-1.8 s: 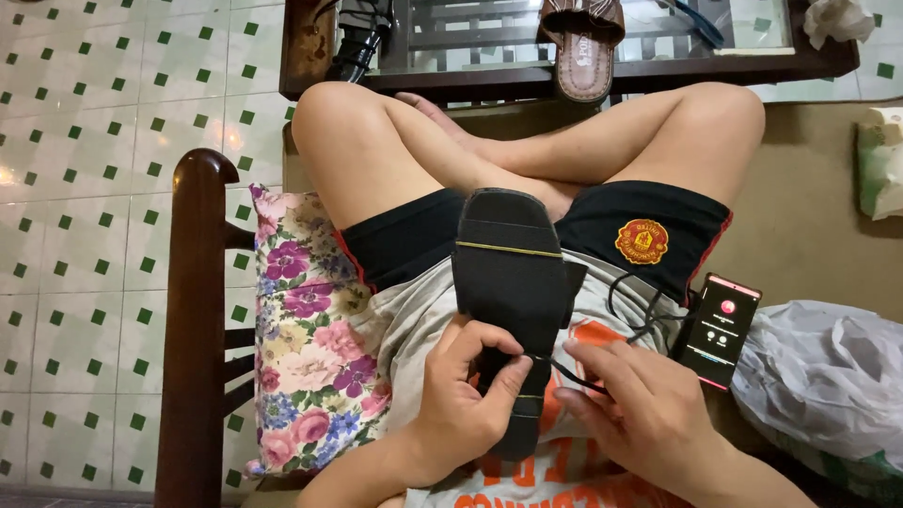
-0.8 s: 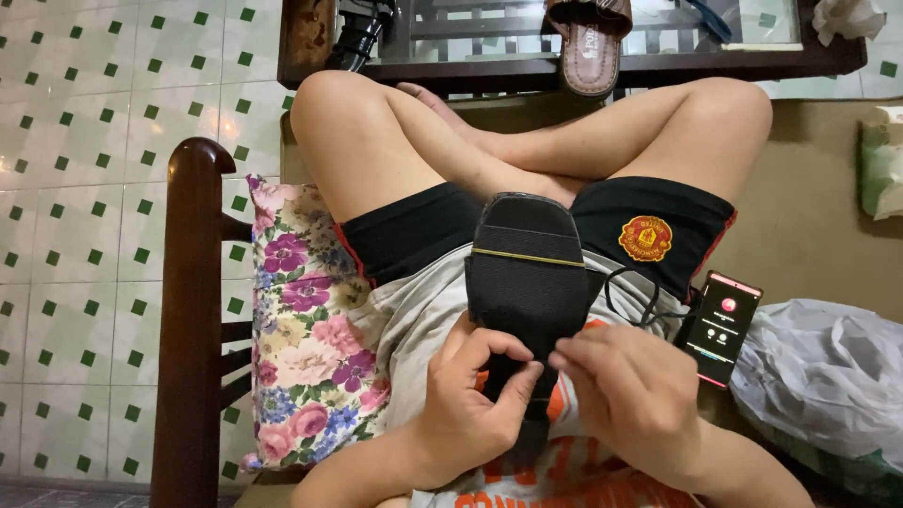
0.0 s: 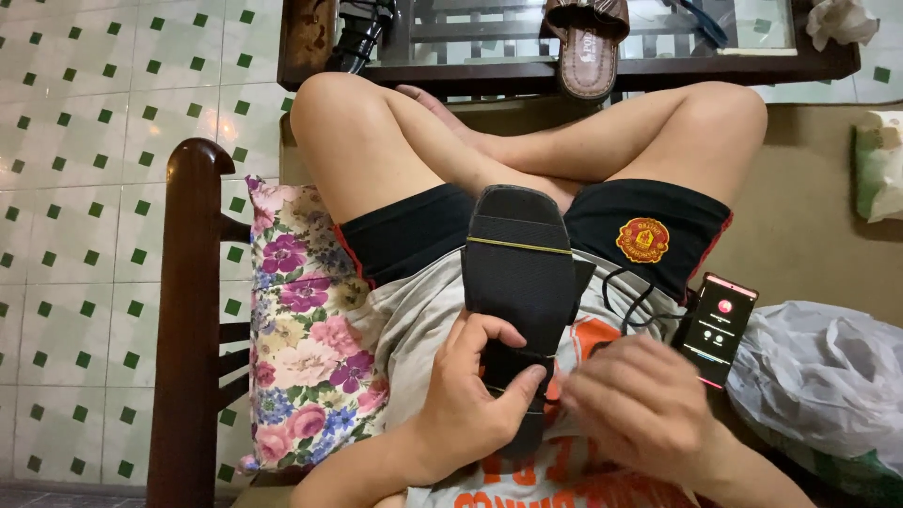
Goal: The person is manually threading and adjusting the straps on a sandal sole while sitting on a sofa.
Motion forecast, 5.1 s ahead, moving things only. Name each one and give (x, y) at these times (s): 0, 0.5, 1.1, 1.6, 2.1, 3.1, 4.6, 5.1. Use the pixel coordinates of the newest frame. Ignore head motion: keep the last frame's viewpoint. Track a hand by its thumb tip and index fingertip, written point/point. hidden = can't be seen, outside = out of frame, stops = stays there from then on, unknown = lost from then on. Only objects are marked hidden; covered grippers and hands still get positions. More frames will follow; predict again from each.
black sandal with rubber bands: (518, 312) (515, 311) (540, 323) (518, 308) (517, 313) (508, 305) (493, 320) (496, 314)
left hand: (536, 370)/(518, 346) (539, 376)/(511, 343) (517, 368)/(519, 321) (529, 359)/(508, 317) (538, 377)/(518, 341) (509, 359)/(509, 329) (524, 388)/(500, 376) (520, 375)/(514, 370)
right hand: (572, 399)/(556, 381) (570, 363)/(567, 350) (549, 360)/(556, 352) (548, 362)/(565, 372) (570, 377)/(563, 356) (533, 363)/(533, 350) (524, 382)/(531, 368) (531, 384)/(535, 366)

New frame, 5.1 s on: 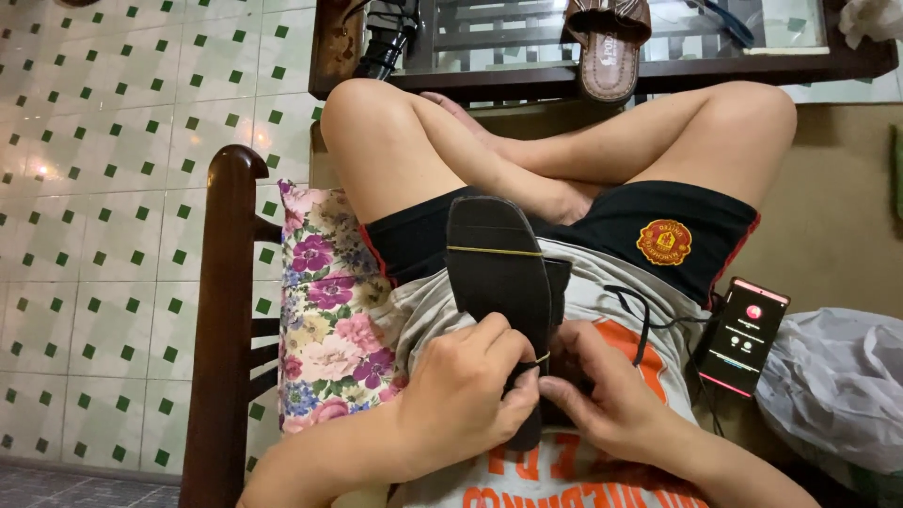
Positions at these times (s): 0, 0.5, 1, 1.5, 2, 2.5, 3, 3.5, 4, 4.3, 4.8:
black sandal with rubber bands: (509, 310) (495, 318) (505, 305) (506, 309) (509, 303) (512, 305) (512, 303) (510, 303) (510, 294) (510, 295) (519, 290)
left hand: (531, 369)/(525, 363) (522, 354)/(511, 379) (543, 360)/(537, 360) (542, 357)/(527, 376) (512, 373)/(522, 365) (523, 355)/(479, 295) (534, 336)/(516, 346) (529, 361)/(516, 347) (522, 354)/(520, 341) (505, 354)/(511, 346) (533, 339)/(529, 336)
right hand: (543, 380)/(548, 362) (546, 375)/(543, 355) (553, 362)/(563, 358) (548, 369)/(548, 360) (544, 370)/(554, 362) (547, 364)/(540, 338) (543, 364)/(551, 356) (544, 367)/(544, 354) (546, 361)/(546, 345) (543, 365)/(553, 356) (555, 358)/(554, 340)

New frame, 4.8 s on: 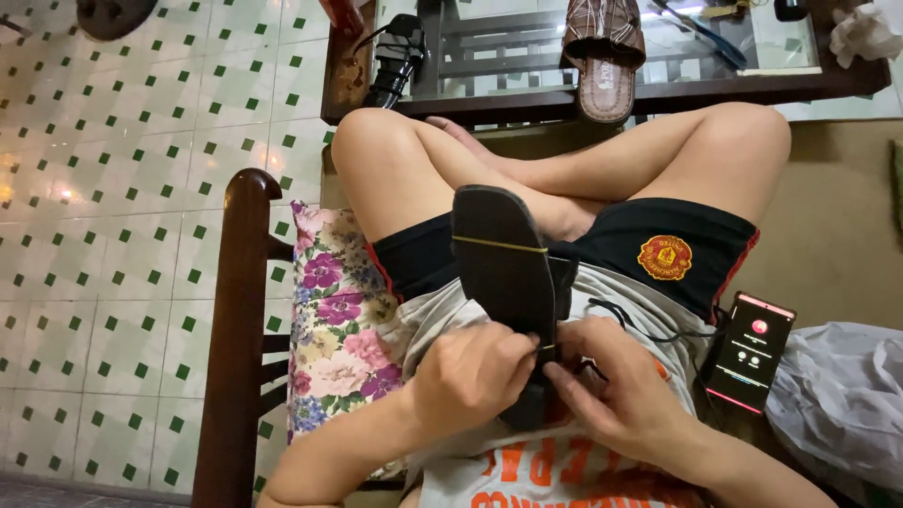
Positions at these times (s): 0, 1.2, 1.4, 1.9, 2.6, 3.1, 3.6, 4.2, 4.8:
black sandal with rubber bands: (516, 302) (514, 316) (537, 339) (511, 326) (516, 329) (518, 327) (521, 329) (523, 327) (523, 335)
left hand: (530, 349)/(526, 346) (520, 373)/(468, 310) (520, 368)/(526, 294) (518, 351)/(533, 300) (534, 356)/(545, 309) (537, 350)/(546, 311) (533, 347)/(545, 307) (536, 348)/(549, 321) (533, 359)/(550, 316)
right hand: (552, 368)/(552, 351) (544, 386)/(557, 375) (553, 380)/(563, 381) (560, 358)/(549, 344) (565, 344)/(559, 338) (590, 336)/(596, 324) (577, 343)/(545, 339) (605, 310)/(608, 315) (638, 289)/(631, 258)

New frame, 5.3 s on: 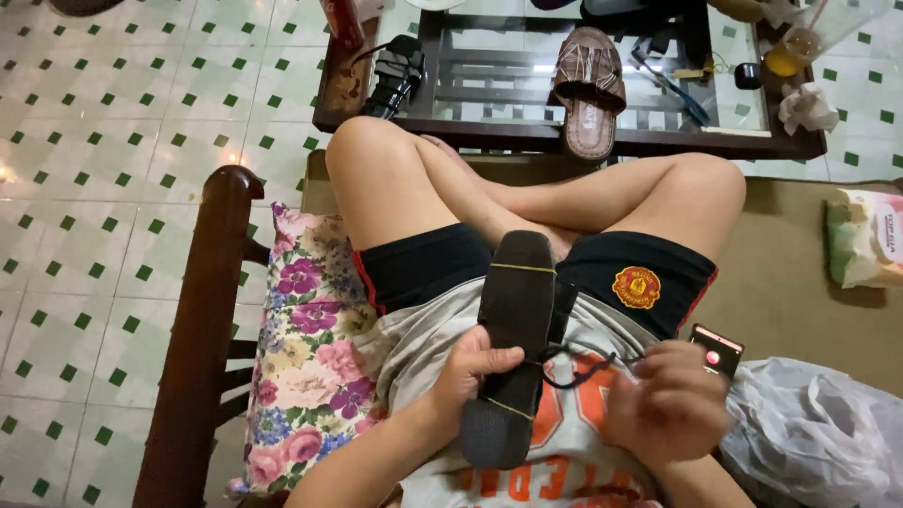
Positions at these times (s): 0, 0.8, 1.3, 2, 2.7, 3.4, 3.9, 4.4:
left hand: (523, 354)/(540, 333) (531, 361)/(546, 334) (528, 355)/(530, 332) (532, 357)/(536, 336) (539, 363)/(549, 344) (528, 363)/(540, 343) (527, 350)/(541, 337) (530, 357)/(537, 347)
right hand: (628, 366)/(647, 385) (555, 372)/(558, 367) (560, 364)/(559, 352) (561, 361)/(562, 353) (665, 304)/(682, 306) (683, 202)/(685, 210) (555, 348)/(557, 351) (582, 335)/(592, 348)

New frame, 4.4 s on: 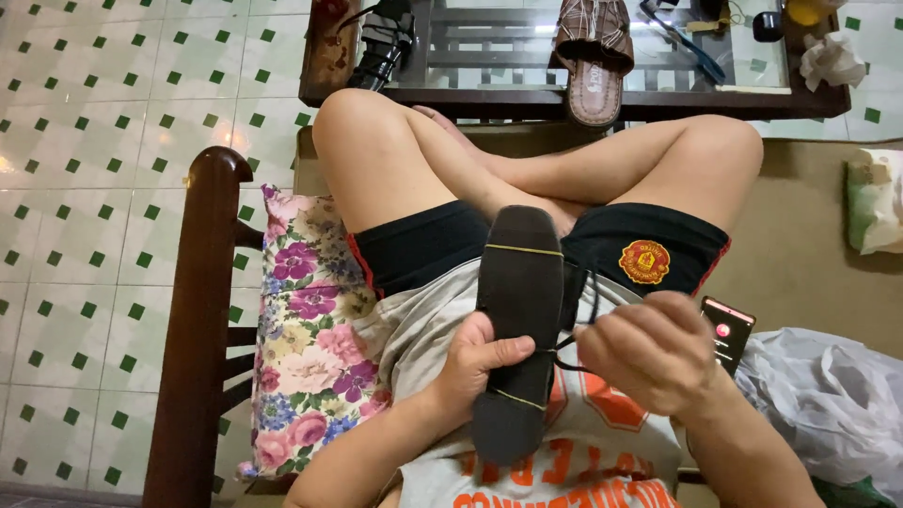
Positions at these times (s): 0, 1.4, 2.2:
right hand: (588, 326)/(598, 339) (580, 351)/(564, 343) (648, 324)/(649, 257)

